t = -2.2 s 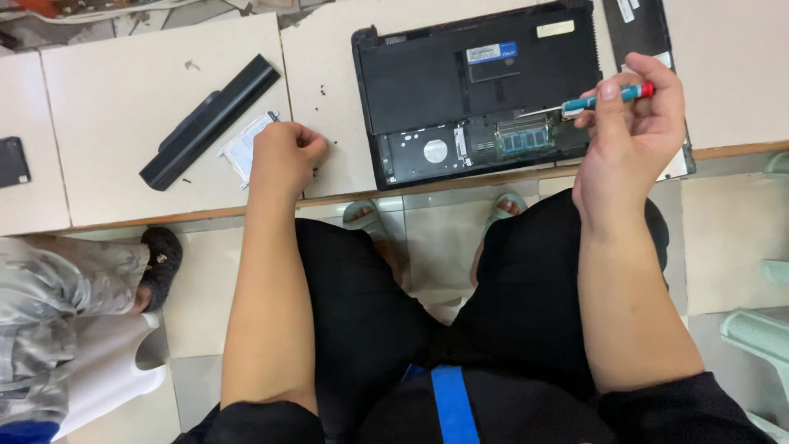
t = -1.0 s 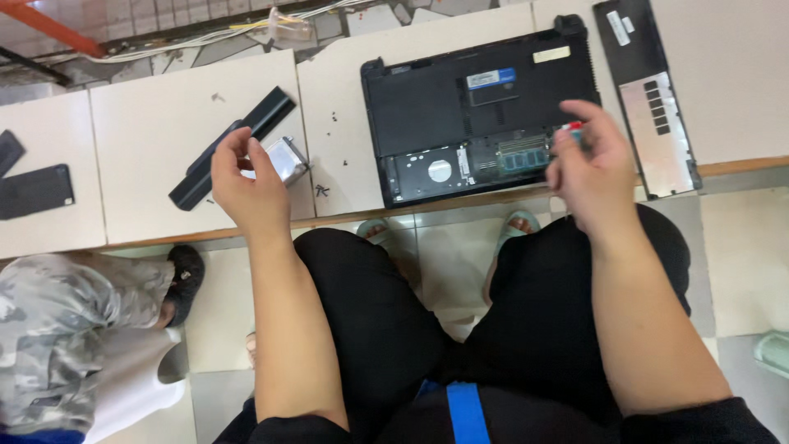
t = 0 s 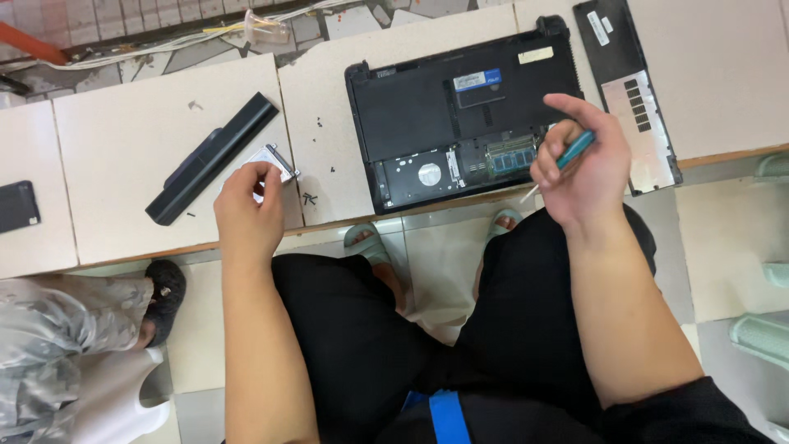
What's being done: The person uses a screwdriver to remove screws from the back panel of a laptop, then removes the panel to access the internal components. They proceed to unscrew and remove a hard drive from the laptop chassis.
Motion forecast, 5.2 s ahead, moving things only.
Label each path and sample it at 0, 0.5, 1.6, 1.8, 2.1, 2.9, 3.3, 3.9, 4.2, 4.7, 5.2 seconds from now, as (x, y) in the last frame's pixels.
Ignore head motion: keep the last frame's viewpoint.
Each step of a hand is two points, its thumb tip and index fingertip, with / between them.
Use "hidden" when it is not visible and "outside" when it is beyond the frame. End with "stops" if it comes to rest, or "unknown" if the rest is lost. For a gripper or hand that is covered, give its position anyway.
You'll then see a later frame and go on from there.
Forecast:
teal screwdriver with red cap: (567, 157) (630, 147) (578, 150) (571, 152) (584, 142) (522, 166) (518, 173) hidden hidden hidden hidden
black laptop: (466, 118) (466, 118) (449, 127) (445, 132) (439, 135) stops
left hand: (272, 171)/(275, 174) (410, 203)/(415, 187) (427, 215)/(418, 190) (452, 212)/(459, 186) (456, 212)/(466, 188) (434, 220)/(451, 162) stops
right hand: (587, 105)/(550, 95) (628, 102)/(615, 94) (550, 152)/(568, 145) (540, 158)/(557, 157) (589, 123)/(565, 134) (527, 144)/(514, 160) (516, 155)/(506, 165) (523, 207)/(528, 212) (520, 196)/(523, 203) (519, 184)/(511, 172) (513, 181)/(518, 171)

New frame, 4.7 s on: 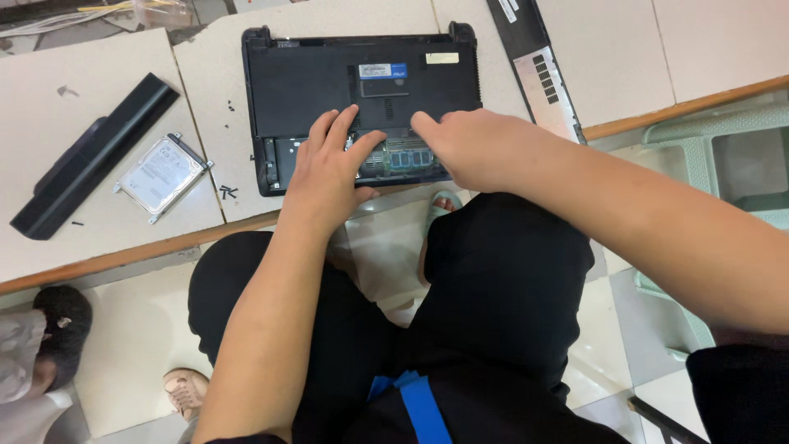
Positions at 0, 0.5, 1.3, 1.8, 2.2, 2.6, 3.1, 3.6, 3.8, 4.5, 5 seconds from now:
left hand: (370, 199)/(378, 140) (370, 200)/(379, 141) (371, 199)/(380, 141) (437, 162)/(456, 94) (449, 168)/(441, 130) (430, 163)/(452, 102) (431, 162)/(441, 93) (439, 168)/(438, 109) (431, 168)/(442, 90) (377, 199)/(364, 196) (400, 165)/(425, 181)
right hand: (447, 153)/(439, 142) (441, 150)/(445, 141) (417, 172)/(417, 159) (435, 147)/(414, 148) (443, 146)/(436, 130) (454, 144)/(424, 142) (455, 145)/(432, 146) (430, 159)/(432, 164) (453, 154)/(407, 157) (443, 151)/(447, 159) (456, 159)/(446, 165)

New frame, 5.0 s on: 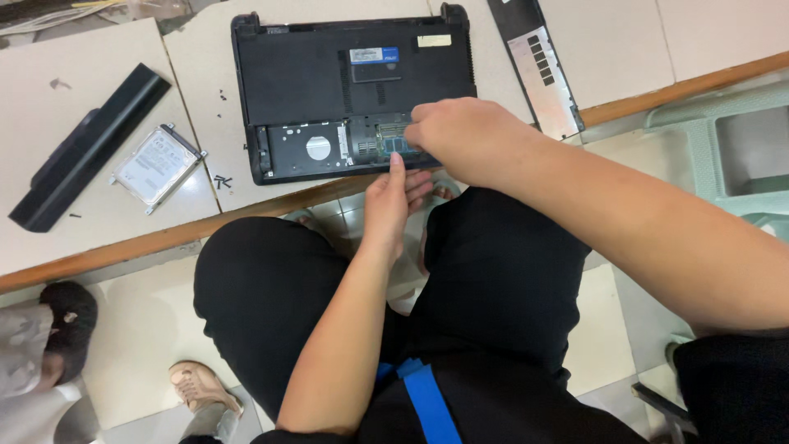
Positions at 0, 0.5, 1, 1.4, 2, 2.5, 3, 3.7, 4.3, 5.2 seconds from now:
right hand: (448, 143)/(438, 150) (450, 146)/(434, 146) (457, 151)/(428, 140) (460, 146)/(428, 132) (465, 151)/(429, 130) (416, 138)/(420, 111) (430, 141)/(416, 130) (426, 134)/(421, 105) (422, 133)/(429, 106) (419, 133)/(426, 111)

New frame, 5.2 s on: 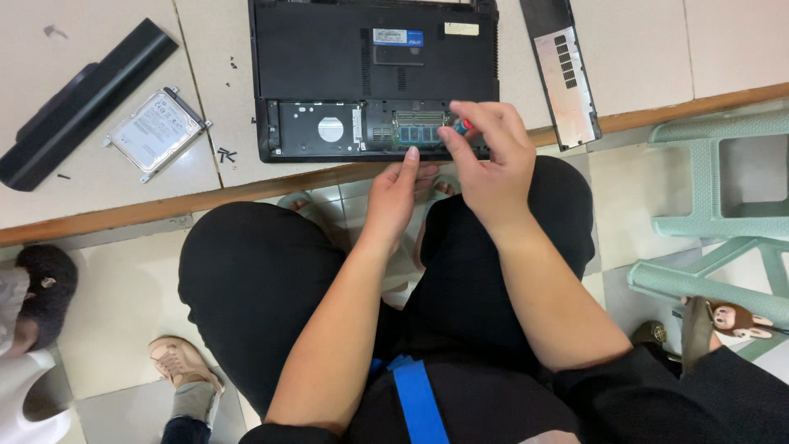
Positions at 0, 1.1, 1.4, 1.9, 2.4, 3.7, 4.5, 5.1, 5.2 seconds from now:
left hand: (417, 148)/(433, 165) (434, 167)/(433, 146) (431, 155)/(430, 147) (430, 145)/(423, 151) (430, 143)/(423, 150) (438, 143)/(424, 147) (436, 145)/(423, 147) stops
right hand: (442, 125)/(453, 103) (443, 128)/(459, 96) (463, 128)/(467, 95) (443, 124)/(465, 93) (460, 123)/(471, 82) (458, 125)/(465, 90) (459, 121)/(468, 83) (443, 121)/(451, 95) (449, 121)/(446, 95)

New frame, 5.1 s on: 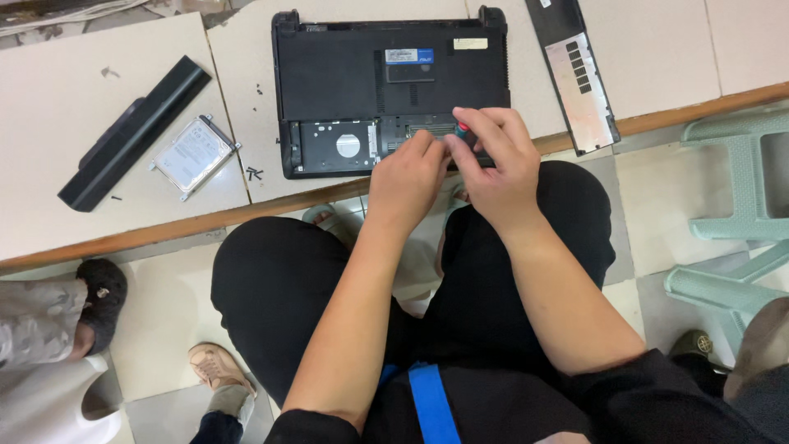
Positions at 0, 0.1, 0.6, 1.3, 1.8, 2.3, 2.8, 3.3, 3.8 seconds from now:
teal screwdriver with red cap: (459, 136) (461, 132) (469, 149) (501, 124) (478, 162) (501, 150) (522, 139) (542, 128) (526, 132)
left hand: (449, 157)/(438, 157) (448, 159)/(438, 156) (446, 159)/(440, 155) (448, 156)/(434, 156) (438, 151)/(444, 154) (432, 151)/(442, 149) (432, 157)/(444, 168) (457, 154)/(456, 176) (443, 156)/(459, 173)
right hand: (454, 133)/(459, 109) (459, 132)/(454, 109) (449, 138)/(451, 117) (505, 123)/(512, 96) (451, 167)/(459, 142) (542, 79)/(539, 74) (539, 87)/(538, 71) (539, 117)/(549, 109) (513, 120)/(524, 124)

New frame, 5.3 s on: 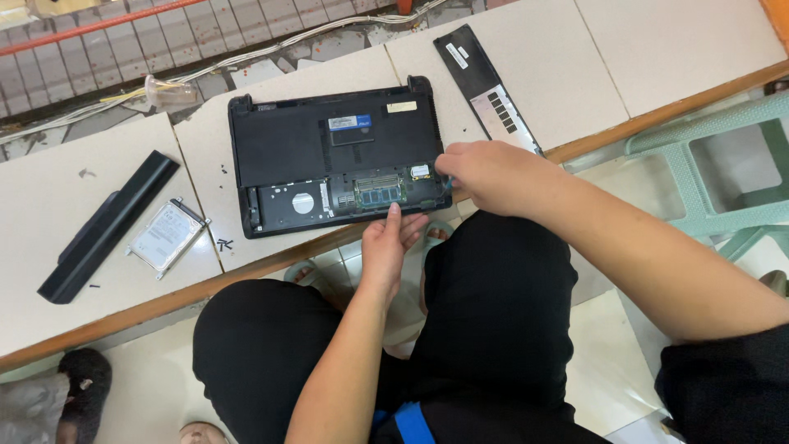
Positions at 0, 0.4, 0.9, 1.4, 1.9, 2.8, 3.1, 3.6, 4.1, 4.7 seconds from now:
left hand: (395, 203)/(416, 214) (395, 203)/(416, 213) (396, 204)/(416, 215) (396, 203)/(416, 214) (397, 203)/(416, 213) (396, 202)/(418, 213) (396, 203)/(418, 214) (398, 202)/(420, 213) (396, 202)/(417, 213) (415, 275)/(430, 296)
right hand: (462, 177)/(451, 177) (461, 192)/(446, 194) (475, 187)/(452, 184) (472, 191)/(455, 175) (452, 188)/(449, 177) (460, 192)/(426, 180) (467, 189)/(435, 172) (461, 188)/(434, 168) (463, 189)/(426, 173) (464, 189)/(448, 176)

